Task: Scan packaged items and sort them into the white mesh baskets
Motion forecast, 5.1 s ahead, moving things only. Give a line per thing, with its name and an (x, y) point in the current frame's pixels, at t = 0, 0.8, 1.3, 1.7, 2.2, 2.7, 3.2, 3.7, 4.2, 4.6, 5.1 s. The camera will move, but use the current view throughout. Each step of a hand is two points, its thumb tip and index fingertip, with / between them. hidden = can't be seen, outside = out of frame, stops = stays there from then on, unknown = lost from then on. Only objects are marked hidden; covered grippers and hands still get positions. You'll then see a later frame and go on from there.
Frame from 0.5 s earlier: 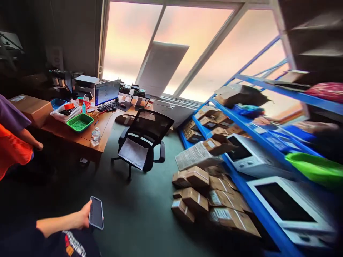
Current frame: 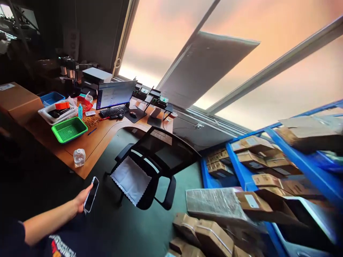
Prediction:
smartphone in blue cartoon case: (91, 195) (102, 141) stops
left hand: (94, 184)/(96, 193) (101, 144)/(98, 140) (122, 136)/(120, 128) stops

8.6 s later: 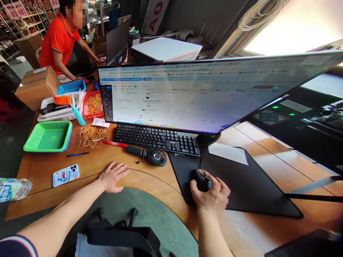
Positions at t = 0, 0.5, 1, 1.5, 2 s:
left hand: (123, 189)/(129, 171) (121, 185)/(128, 171) stops
right hand: (193, 178)/(206, 173) (198, 180)/(209, 174) stops

